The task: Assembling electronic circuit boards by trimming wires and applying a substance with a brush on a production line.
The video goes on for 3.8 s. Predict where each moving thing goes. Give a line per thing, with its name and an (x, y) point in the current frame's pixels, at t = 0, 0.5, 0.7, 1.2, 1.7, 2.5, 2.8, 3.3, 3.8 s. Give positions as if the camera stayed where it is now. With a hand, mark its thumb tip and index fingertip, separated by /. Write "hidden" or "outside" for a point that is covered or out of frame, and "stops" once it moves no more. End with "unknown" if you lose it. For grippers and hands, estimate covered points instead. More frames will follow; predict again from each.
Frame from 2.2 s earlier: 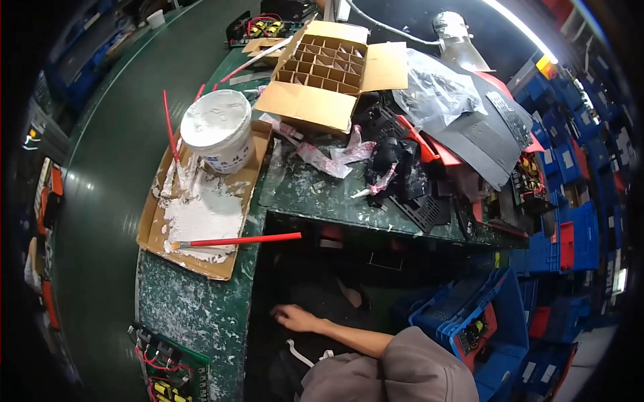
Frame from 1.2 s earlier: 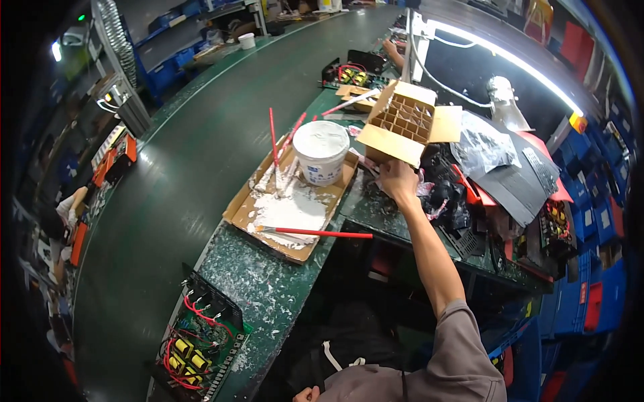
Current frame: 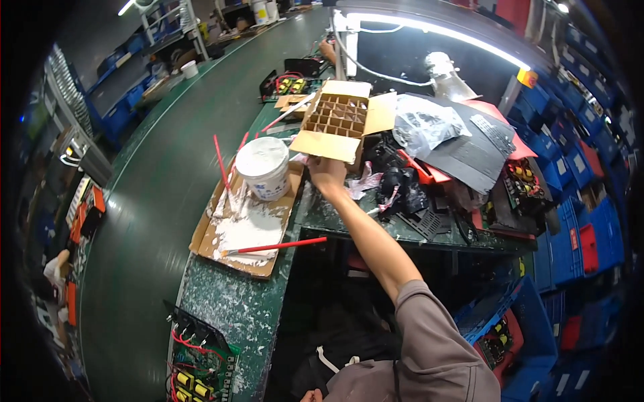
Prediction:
white and pink glue tube: (303, 159) (327, 174) (310, 263) (315, 378) (325, 389) (328, 379) (342, 401) (334, 396) (333, 389)
small white tube cap: hidden hidden (341, 254) hidden hidden hidden hidden (336, 384) (332, 383)
left hand: (319, 390)/(321, 394) (315, 385)/(317, 388) (296, 378)/(298, 377) (328, 370)/(318, 359) (340, 385)/(338, 389) (340, 377)/(327, 368) (353, 399)/(341, 390) outside/(348, 392) (356, 388)/(340, 385)
right hand: (309, 157)/(318, 147) (345, 174)/(340, 178) (345, 254)/(340, 254) (316, 366)/(329, 361) (315, 375)/(334, 373) (326, 371)/(338, 366) (339, 395)/(346, 384) (337, 395)/(334, 378) (336, 390)/(339, 377)

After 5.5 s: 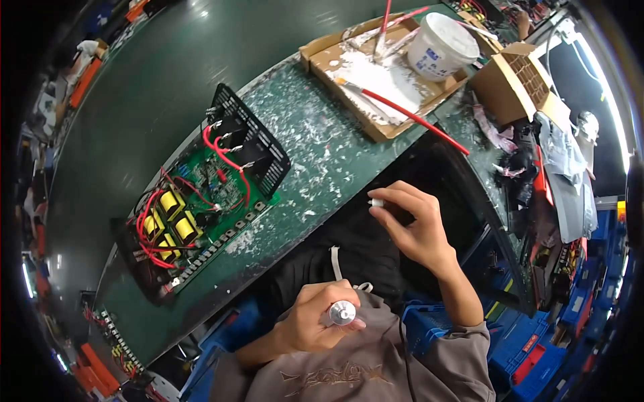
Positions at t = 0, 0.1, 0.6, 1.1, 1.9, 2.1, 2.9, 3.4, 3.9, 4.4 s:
white and pink glue tube: (341, 314) (336, 318) (322, 317) (329, 304) (319, 292) (324, 291) (323, 288) (319, 289) (323, 288) (349, 292)
small white tube cap: (376, 203) (367, 202) (394, 235) (406, 233) hidden hidden hidden hidden hidden hidden
left hand: (366, 324)/(352, 304) (361, 323)/(348, 305) (354, 320)/(336, 303) (357, 309)/(339, 294) (343, 292)/(326, 284) (348, 291)/(338, 286) (345, 286)/(336, 283) (340, 285)/(332, 282) (344, 286)/(334, 281) (369, 293)/(358, 285)
right hand: (376, 212)/(375, 196) (368, 211)/(365, 196) (391, 233)/(387, 230) (406, 234)/(405, 227) (447, 109)/(449, 107) (457, 111)/(457, 108) (492, 129)/(485, 122) (485, 122)/(483, 123) (490, 121)/(493, 118) (460, 257)/(457, 246)

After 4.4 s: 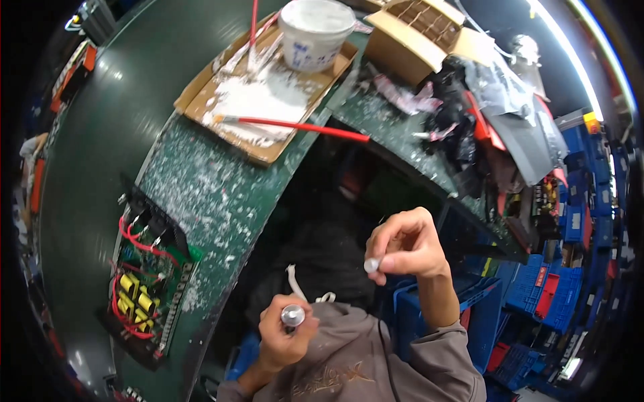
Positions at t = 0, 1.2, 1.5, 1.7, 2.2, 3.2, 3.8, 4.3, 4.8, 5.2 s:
white and pink glue tube: (292, 318) (305, 326) (303, 325) (304, 325) (307, 324) (302, 333) (302, 314) (303, 301) (315, 322) (329, 316)
translucent pointed nozzle: (371, 265) (309, 324) (309, 322) (310, 320) (313, 320) hidden hidden hidden hidden hidden
left hand: (311, 314)/(299, 309) (327, 336)/(309, 309) (324, 335)/(308, 310) (324, 334)/(307, 310) (324, 334)/(306, 310) (321, 344)/(320, 326) (318, 330)/(316, 330) (317, 310)/(311, 306) (335, 329)/(325, 322) (318, 321)/(313, 312)
right hand: (381, 264)/(376, 252) (322, 324)/(312, 314) (324, 322)/(314, 315) (321, 325)/(317, 314) (331, 325)/(313, 311) (327, 328)/(325, 316) (318, 321)/(320, 308) (324, 302)/(326, 297) (347, 322)/(338, 314) (350, 312)/(339, 307)

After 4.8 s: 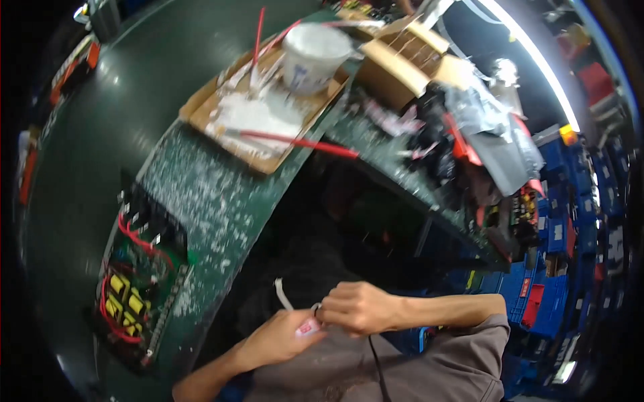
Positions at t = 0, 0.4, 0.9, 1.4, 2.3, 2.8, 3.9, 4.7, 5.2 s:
white and pink glue tube: (307, 328) (321, 321) (324, 321) (321, 331) (328, 321) (308, 329) (314, 304) (301, 303) (273, 317)
translucent pointed nozzle: hidden hidden (331, 315) hidden hidden hidden (326, 288) (307, 280) (263, 298)
pliers with black and orange handles: (472, 214) (472, 214) (472, 214) (472, 214) (472, 214) (472, 214) hidden (432, 240) (336, 247)
left hand: (327, 334)/(316, 328) (310, 327)/(306, 317) (309, 325)/(306, 318) (326, 338)/(319, 319) (314, 317)/(308, 320) (330, 344)/(313, 339) (336, 312)/(321, 314) (329, 308)/(313, 314) (316, 314)/(294, 323)
right hand: (339, 327)/(330, 318) (342, 317)/(331, 310) (336, 320)/(335, 314) (345, 325)/(336, 318) (337, 317)/(335, 316) (340, 330)/(336, 319) (467, 223)/(476, 220) (428, 283)/(426, 267) (343, 310)/(342, 298)

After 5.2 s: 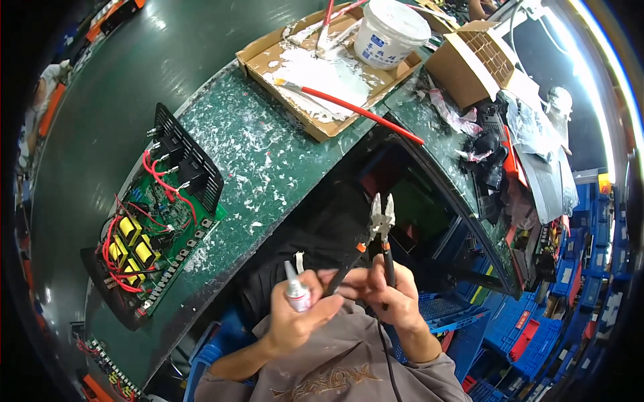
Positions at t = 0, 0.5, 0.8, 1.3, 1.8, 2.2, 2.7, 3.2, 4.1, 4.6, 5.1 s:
white and pink glue tube: (298, 296) (293, 318) (288, 303) (290, 322) (287, 323) (290, 323) (293, 323) (287, 320) (90, 172) (105, 275) (161, 338)
translucent pointed nozzle: (291, 273) (296, 314) (301, 283) (308, 305) (303, 308) (305, 310) (308, 312) (303, 311) (86, 133) (110, 276) (183, 356)
pliers with black and orange handles: (378, 233) (382, 258) (385, 288) (331, 299) (330, 299) (334, 300) (337, 300) (336, 302) (113, 78) (213, 71) (394, 184)
left hand: (345, 301)/(319, 306) (329, 322)/(303, 323) (315, 312)/(301, 313) (320, 341)/(304, 335) (318, 343)/(300, 336) (319, 343)/(303, 336) (322, 343)/(306, 337) (323, 337)/(303, 331) (103, 136)/(93, 154) (125, 259)/(110, 277) (194, 309)/(156, 328)
right hand: (372, 300)/(375, 289) (375, 334)/(331, 276) (379, 320)/(352, 270) (378, 304)/(354, 267) (372, 304)/(359, 271) (381, 300)/(367, 271) (388, 303)/(371, 272) (393, 295)/(370, 268) (141, 79)/(144, 78) (292, 128)/(272, 134) (392, 227)/(364, 183)

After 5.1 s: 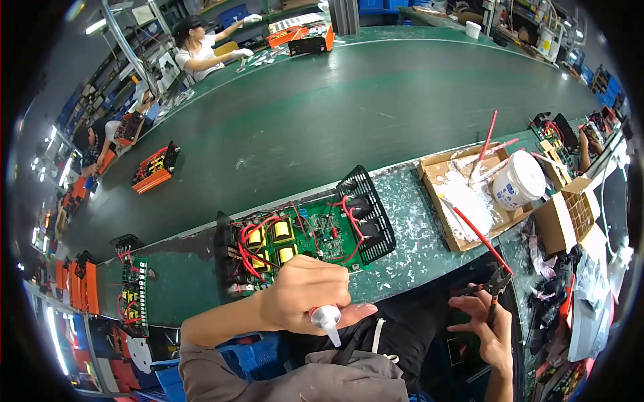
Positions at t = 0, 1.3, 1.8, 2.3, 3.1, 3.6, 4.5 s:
white and pink glue tube: (324, 316) (378, 336) (388, 340) (382, 336) (388, 338) (391, 342) hidden
translucent pointed nozzle: (332, 334) (386, 313) (393, 314) (380, 317) (392, 316) (391, 342) hidden
pliers with black and orange handles: (494, 288) (473, 304) (469, 300) (455, 302) (448, 301) (454, 306) (452, 305)
left hand: (365, 310)/(332, 308) (391, 326)/(396, 340) (399, 320)/(387, 338) (391, 327)/(392, 341) (390, 324)/(406, 342) (390, 339)/(401, 345) (397, 336)/(403, 334)
right hand: (476, 318)/(472, 287) (449, 323)/(445, 296) (449, 321)/(440, 298) (440, 327)/(430, 300) (438, 326)/(422, 304) (442, 336)/(428, 307) (440, 332)/(440, 301)

